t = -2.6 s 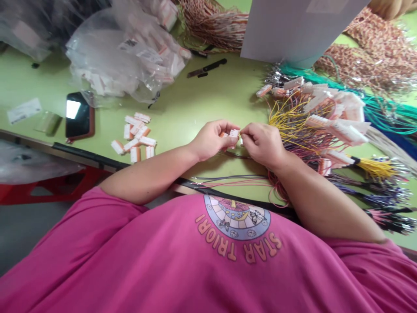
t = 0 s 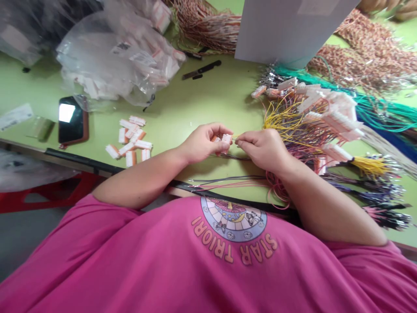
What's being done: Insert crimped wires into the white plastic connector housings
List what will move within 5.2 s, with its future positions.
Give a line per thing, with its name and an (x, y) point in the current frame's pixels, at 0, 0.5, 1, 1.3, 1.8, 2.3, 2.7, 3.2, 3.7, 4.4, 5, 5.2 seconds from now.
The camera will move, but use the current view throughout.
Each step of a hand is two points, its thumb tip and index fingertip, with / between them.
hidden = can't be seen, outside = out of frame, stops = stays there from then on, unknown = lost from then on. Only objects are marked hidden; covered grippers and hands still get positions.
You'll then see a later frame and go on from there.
white and orange connector housing: (225, 141) (228, 144) (227, 144) (226, 141) (226, 139) (221, 124) (221, 126) (227, 137) (229, 145) stops
yellow crimped wire: (237, 136) (243, 130) (242, 132) (237, 135) (239, 136) (242, 137) (240, 137) (245, 135) (251, 135) stops
gray-brown crimped wire: (235, 142) (235, 143) (233, 143) (234, 141) (234, 139) (241, 129) (240, 130) hidden hidden hidden hidden hidden
dark purple crimped wire: hidden hidden hidden hidden hidden (218, 154) (218, 152) (232, 155) (238, 151) stops
left hand: (232, 148)/(231, 137) (234, 151)/(233, 143) (231, 149)/(233, 141) (233, 147)/(231, 137) (234, 146)/(231, 136) (223, 130)/(224, 119) (223, 133)/(225, 122) (230, 141)/(231, 130) (237, 150)/(236, 137) (236, 156)/(234, 141) stops
right hand: (239, 141)/(234, 146) (236, 142)/(235, 150) (234, 143)/(232, 149) (237, 140)/(233, 146) (236, 139)/(234, 145) (233, 155)/(231, 159) (220, 154)/(220, 153) (238, 156)/(233, 157) (242, 150)/(239, 157) (241, 149)/(239, 157) (241, 150)/(239, 157) (240, 152)/(237, 159)

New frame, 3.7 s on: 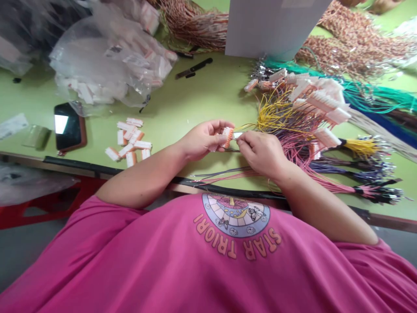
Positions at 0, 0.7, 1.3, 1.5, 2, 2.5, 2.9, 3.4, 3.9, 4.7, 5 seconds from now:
white and orange connector housing: (227, 136) (228, 139) (226, 138) (227, 140) (228, 141) (226, 137) (220, 129) (224, 136) (224, 137) (226, 142) (220, 133)
dark purple crimped wire: (237, 142) (237, 141) (235, 140) (235, 142) (234, 143) (232, 139) (238, 131) hidden hidden hidden hidden
dark blue crimped wire: (225, 172) (225, 172) (225, 172) (225, 172) (225, 172) (225, 172) (221, 174) (219, 165) (234, 144) (231, 148) (233, 141)
left hand: (236, 140)/(233, 129) (235, 146)/(232, 133) (233, 146)/(231, 134) (233, 147)/(231, 135) (233, 149)/(233, 137) (233, 145)/(230, 133) (224, 133)/(224, 122) (232, 138)/(231, 128) (233, 140)/(231, 130) (237, 151)/(230, 138) (228, 140)/(226, 129)
right hand: (240, 141)/(238, 148) (239, 140)/(237, 149) (239, 141)/(238, 148) (238, 144)/(236, 151) (237, 144)/(236, 151) (236, 142)/(234, 147) (228, 170)/(229, 173) (224, 166)/(218, 170) (239, 146)/(232, 145) (233, 149)/(232, 153) (237, 156)/(235, 158)

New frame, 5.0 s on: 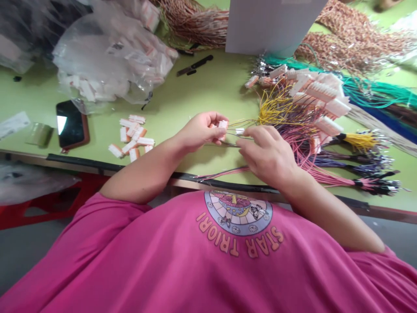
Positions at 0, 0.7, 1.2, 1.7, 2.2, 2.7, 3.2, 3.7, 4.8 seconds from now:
white and orange connector housing: (223, 128) (227, 130) (228, 131) (227, 131) (228, 132) (229, 127) (351, 93) (343, 80) hidden
pink crimped wire: (225, 173) (222, 187) (234, 145) (233, 145) (233, 140) (234, 141) hidden hidden hidden
left hand: (230, 135)/(228, 124) (233, 138)/(232, 124) (238, 136)/(234, 125) (238, 137)/(231, 124) (238, 143)/(232, 127) (238, 135)/(234, 122) (367, 91)/(356, 94) (299, 97)/(329, 69) (237, 130)/(234, 121)
right hand: (239, 151)/(237, 153) (225, 189)/(219, 182) (239, 146)/(235, 150) (236, 147)/(236, 155) (231, 147)/(234, 151) (231, 140)/(238, 149) (257, 150)/(254, 145) (238, 114)/(232, 113) (245, 121)/(240, 129)

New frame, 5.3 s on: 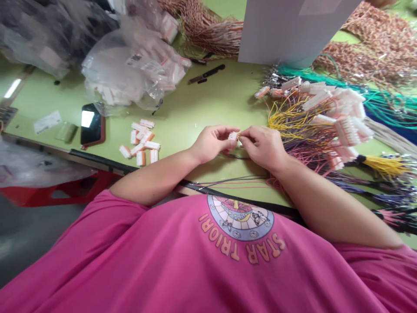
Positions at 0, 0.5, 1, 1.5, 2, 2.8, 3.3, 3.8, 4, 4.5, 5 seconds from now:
white and orange connector housing: (233, 138) (233, 141) (234, 140) (223, 127) (223, 129) (231, 138) (232, 143) (232, 142) (233, 145) (227, 132) (224, 130)
yellow crimped wire: (239, 134) (240, 135) (242, 135) (245, 135) (245, 135) (242, 136) (242, 137) (243, 136) (243, 143) (244, 156) (241, 155)
gray-brown crimped wire: hidden hidden hidden (231, 155) (240, 155) (242, 140) (239, 143) (241, 142) (239, 144) (244, 135) (243, 136)
left hand: (242, 146)/(241, 134) (241, 147)/(242, 135) (241, 145)/(242, 134) (229, 133)/(229, 122) (226, 135)/(230, 123) (238, 141)/(237, 132) (244, 148)/(240, 137) (241, 146)/(239, 138) (244, 149)/(242, 141) (232, 137)/(233, 128) (228, 135)/(229, 126)
right hand: (242, 137)/(238, 142) (243, 136)/(240, 143) (242, 136)/(240, 142) (242, 154)/(243, 154) (251, 156)/(244, 156) (245, 141)/(239, 143) (242, 141)/(240, 149) (245, 142)/(241, 147) (241, 143)/(239, 147) (256, 141)/(247, 143) (255, 161)/(254, 165)

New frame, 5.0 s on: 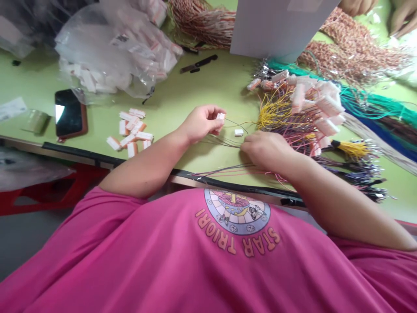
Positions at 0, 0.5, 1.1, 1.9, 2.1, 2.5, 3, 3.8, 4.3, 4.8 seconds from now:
white and orange connector housing: (220, 118) (221, 119) (221, 120) (222, 122) (223, 122) (229, 130) (230, 131) (232, 137) stops
yellow crimped wire: (237, 143) (236, 142) (235, 141) (239, 132) (241, 129) (243, 123) (248, 122) (245, 123) hidden hidden
dark purple crimped wire: (231, 146) (237, 147) (237, 149) (242, 151) (236, 148) (237, 134) (240, 134) (237, 140) stops
left hand: (225, 123)/(226, 115) (224, 125)/(226, 116) (225, 124)/(226, 117) (226, 127)/(228, 118) (227, 128)/(229, 119) (236, 131)/(235, 124) (237, 134)/(235, 125) (243, 141)/(238, 135) (241, 145)/(238, 137) (243, 141)/(238, 134)
right hand: (251, 149)/(249, 153) (249, 146)/(247, 151) (249, 148)/(246, 150) (256, 152)/(253, 156) (248, 158)/(242, 160) (241, 138)/(233, 140) (245, 134)/(240, 136) (238, 140)/(236, 144) stops

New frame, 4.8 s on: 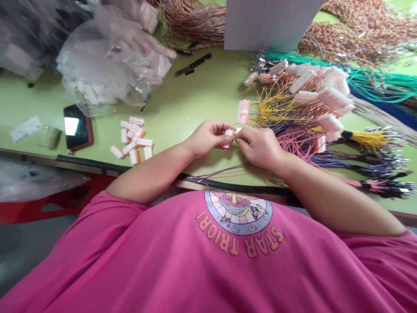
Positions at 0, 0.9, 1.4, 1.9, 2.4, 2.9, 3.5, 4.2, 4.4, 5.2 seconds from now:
white and orange connector housing: (229, 136) (225, 131) (228, 132) (228, 132) (229, 129) (223, 123) (225, 130) (227, 131) (227, 128) (231, 118)
dark purple crimped wire: (235, 138) (244, 132) hidden hidden hidden hidden hidden hidden hidden hidden
dark blue crimped wire: (227, 170) (227, 166) (238, 138) (239, 136) (238, 132) (235, 126) (245, 129) hidden hidden hidden
pink crimped wire: hidden hidden (227, 175) (227, 175) (227, 175) (227, 175) (234, 173) (231, 146) (237, 142) (239, 133)
left hand: (240, 140)/(236, 133) (234, 133)/(232, 127) (235, 129)/(235, 126) (236, 134)/(235, 124) (238, 142)/(233, 124) (234, 131)/(229, 117) (234, 133)/(231, 120) (233, 130)/(234, 122) (232, 130)/(234, 121) (246, 123)/(236, 112)
right hand: (237, 138)/(235, 143) (231, 168)/(227, 168) (240, 139)/(234, 142) (241, 138)/(240, 146) (240, 136)/(241, 142) (236, 145)/(237, 149) (246, 175)/(247, 177) (235, 150)/(227, 153) (242, 143)/(237, 145) (244, 133)/(243, 140)

